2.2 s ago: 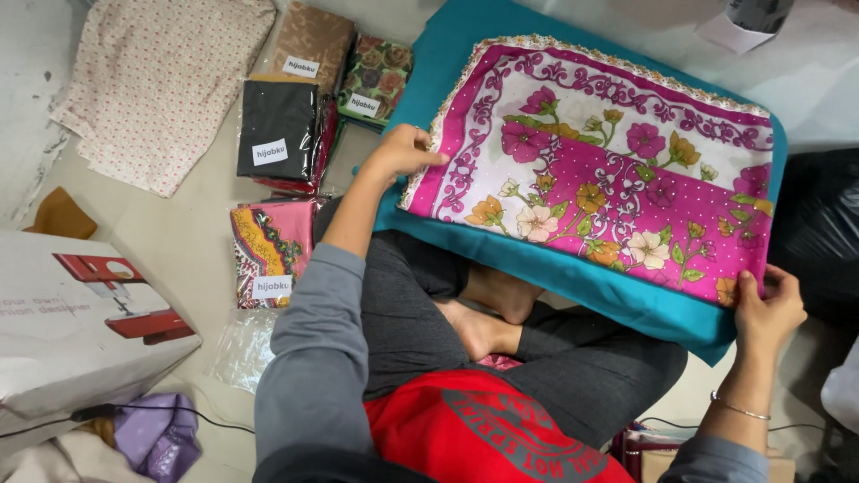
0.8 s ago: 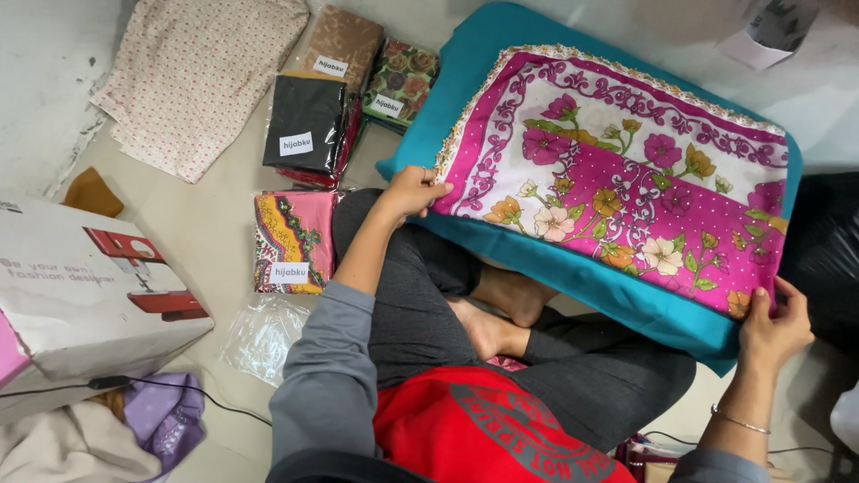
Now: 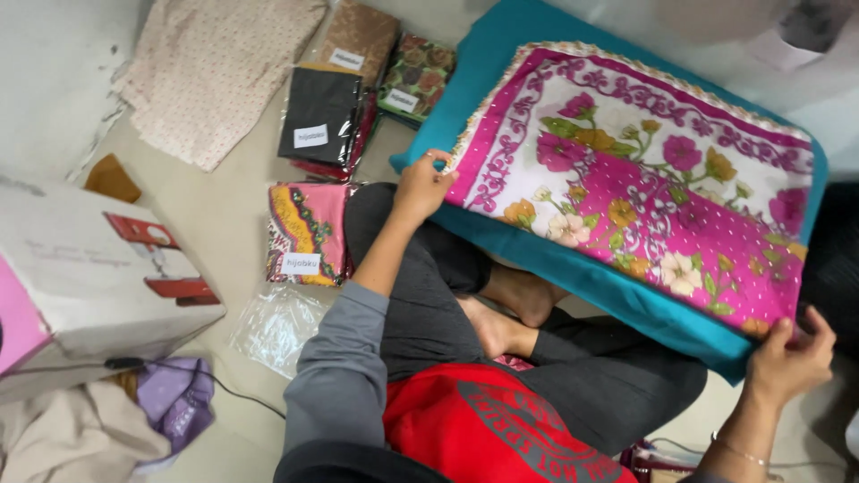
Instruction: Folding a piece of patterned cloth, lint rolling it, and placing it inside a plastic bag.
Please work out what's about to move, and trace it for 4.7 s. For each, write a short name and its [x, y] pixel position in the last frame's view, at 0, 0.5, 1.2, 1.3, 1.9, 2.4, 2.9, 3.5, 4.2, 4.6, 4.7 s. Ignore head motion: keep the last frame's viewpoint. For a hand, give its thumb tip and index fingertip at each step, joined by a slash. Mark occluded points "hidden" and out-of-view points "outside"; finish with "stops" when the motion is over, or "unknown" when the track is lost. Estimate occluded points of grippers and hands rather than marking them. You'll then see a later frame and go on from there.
pink and white floral cloth: [636, 178] [629, 177] [633, 182] [633, 181] [628, 178] [623, 179] [644, 184] [625, 220] [618, 228] stops
left hand: [456, 174]/[446, 160] [530, 175]/[536, 156] [542, 176]/[540, 133] [543, 174]/[541, 130] [524, 78]/[501, 54] [537, 64]/[520, 61] [517, 42]/[539, 12] [474, 173]/[481, 155] [457, 208]/[467, 190] [508, 190]/[502, 178] [526, 177]/[531, 168]
right hand: [782, 332]/[802, 322] [721, 255]/[737, 239] [719, 242]/[755, 220] [736, 244]/[773, 227] [797, 169]/[821, 160] [787, 145]/[809, 149] outside [813, 314]/[816, 305] [762, 344]/[769, 332] [783, 297]/[777, 282] [724, 257]/[723, 232]

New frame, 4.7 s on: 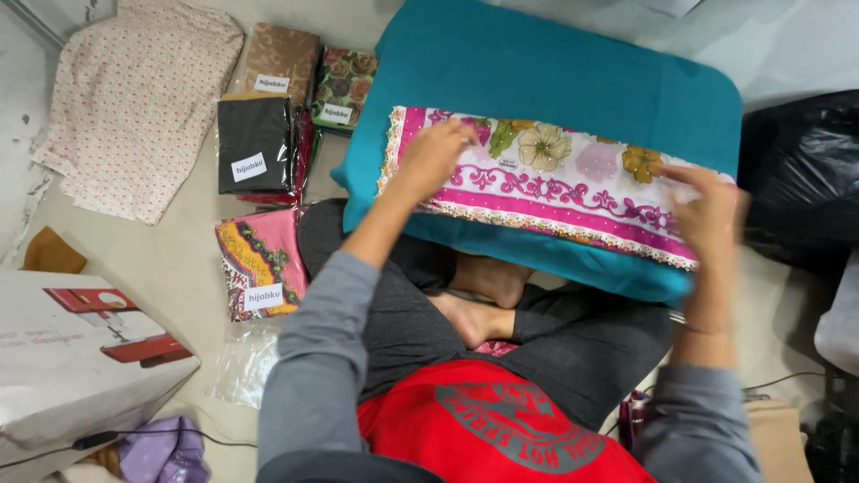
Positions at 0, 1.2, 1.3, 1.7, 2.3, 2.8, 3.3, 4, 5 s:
pink and white floral cloth: [561, 186] [566, 183] [563, 183] [561, 174] [557, 170] [555, 168] [548, 163] [561, 179] [576, 148]
white lint roller with gray handle: hidden hidden hidden [447, 117] [521, 116] [627, 148] [728, 154] [714, 84] [714, 84]
left hand: [468, 155]/[472, 146] [485, 152]/[472, 111] [475, 135]/[463, 98] [406, 99]/[412, 70] [471, 134]/[468, 105] [480, 150]/[468, 104] [482, 155]/[469, 103] [419, 213]/[444, 184] [384, 19]/[381, 40]

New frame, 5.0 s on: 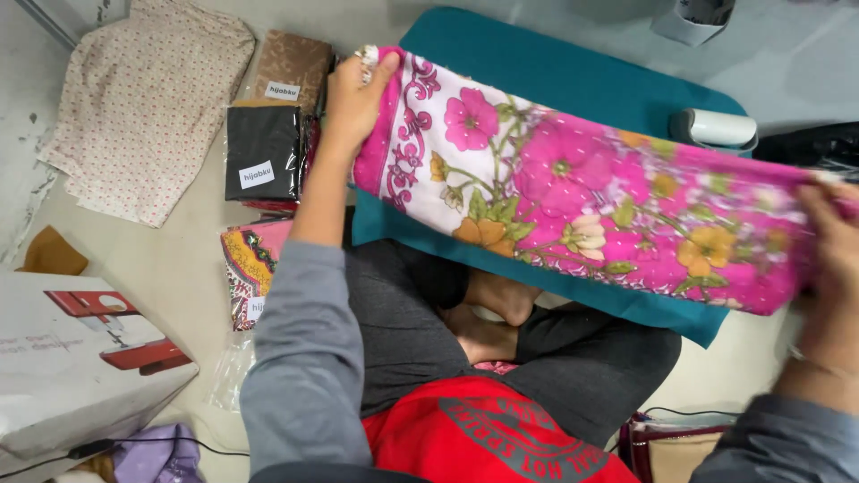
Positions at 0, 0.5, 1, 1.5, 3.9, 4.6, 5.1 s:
pink and white floral cloth: [580, 190] [533, 202] [537, 200] [537, 201] [537, 192] [540, 172] [565, 195]
white lint roller with gray handle: [717, 129] [715, 125] [514, 169] [403, 144] hidden hidden hidden
left hand: [396, 59]/[391, 77] [390, 152]/[368, 149] [381, 149]/[361, 132] [372, 157]/[378, 139] [435, 230]/[444, 189] [362, 157]/[373, 140] [449, 99]/[443, 56]
right hand: [783, 191]/[787, 187] [718, 172]/[731, 171] [574, 206]/[577, 174] [451, 187]/[434, 152] unknown

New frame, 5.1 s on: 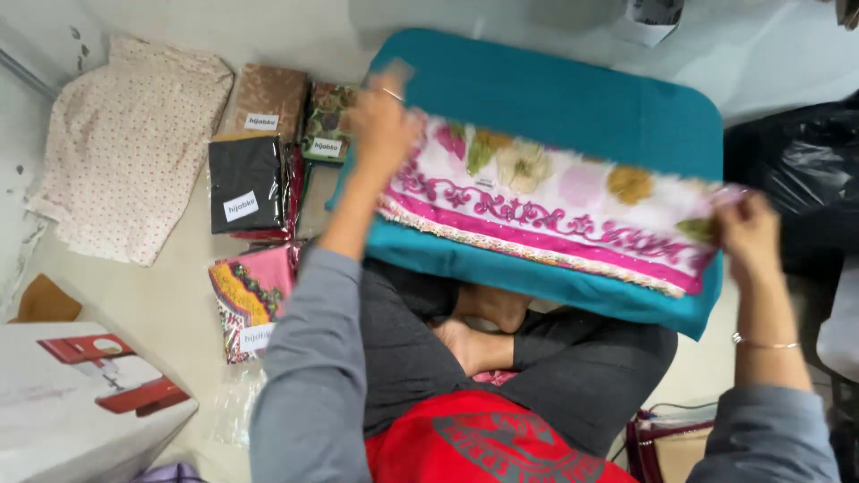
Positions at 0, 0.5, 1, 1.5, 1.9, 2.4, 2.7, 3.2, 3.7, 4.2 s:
pink and white floral cloth: [548, 201] [543, 196] [463, 174] [463, 167] [462, 165] [450, 166] [453, 167] [498, 109] [493, 203] [495, 172]
left hand: [421, 117]/[409, 76] [552, 241]/[561, 200] [394, 123]/[451, 120] [416, 150]/[420, 141] [397, 151]/[385, 117] [388, 152]/[357, 136] [400, 174]/[363, 158] [447, 110]/[437, 82] [444, 259]/[470, 236] [461, 174]/[462, 171]
right hand: [719, 201]/[725, 201] [704, 244]/[707, 212] [505, 148]/[506, 90] [492, 194]/[503, 145] [483, 205]/[483, 166] [470, 127]/[477, 100] [416, 127]/[425, 107] [536, 78]/[534, 55] [561, 250]/[557, 238] [546, 176]/[537, 180]

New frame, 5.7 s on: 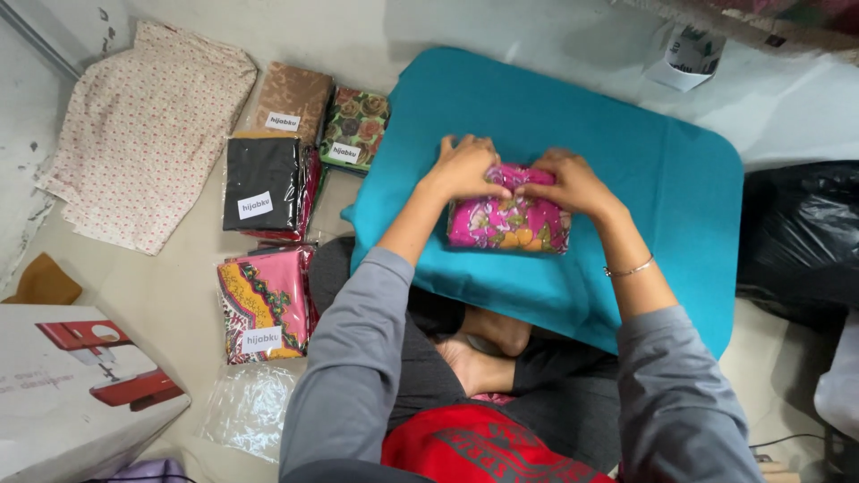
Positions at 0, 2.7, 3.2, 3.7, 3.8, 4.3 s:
pink and white floral cloth: [509, 212] [689, 268] [706, 278] stops
right hand: [520, 195]/[530, 175] [719, 266]/[713, 257] [679, 151]/[706, 95] outside outside outside

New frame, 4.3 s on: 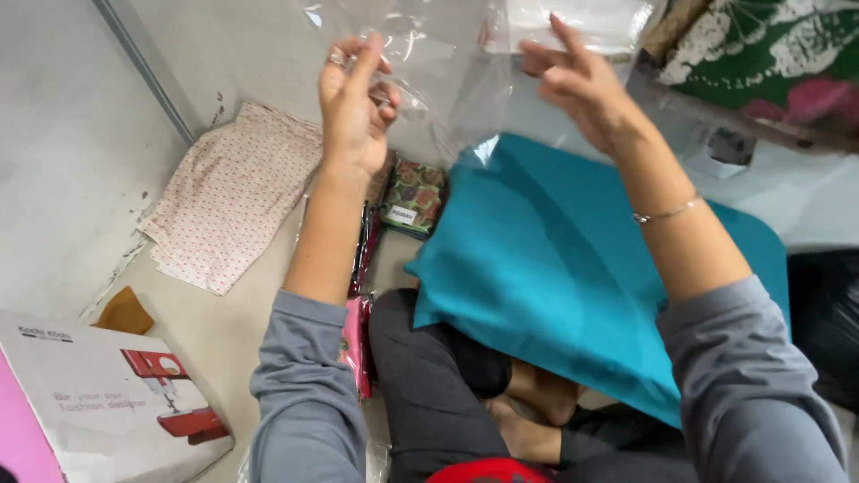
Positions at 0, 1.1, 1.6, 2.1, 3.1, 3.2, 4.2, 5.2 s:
pink and white floral cloth: [757, 382] [757, 382] [757, 382] [757, 382] [676, 365] [668, 359] [647, 362] [643, 349]
clear plastic bag: [427, 74] [610, 186] [546, 206] [530, 233] [536, 249] [536, 249] [536, 249] [533, 242]
left hand: [375, 41]/[365, 48] [485, 133]/[483, 143] [603, 286]/[596, 256] [533, 296]/[549, 283] [638, 342]/[637, 324] [632, 335]/[631, 319] [600, 327]/[602, 307] [546, 312]/[547, 298]
right hand: [555, 76]/[557, 18] [703, 222]/[705, 211] [602, 271]/[593, 269] [733, 315]/[753, 295] [690, 375]/[685, 333] [692, 377]/[681, 341] [667, 367]/[661, 335] [626, 391]/[635, 363]

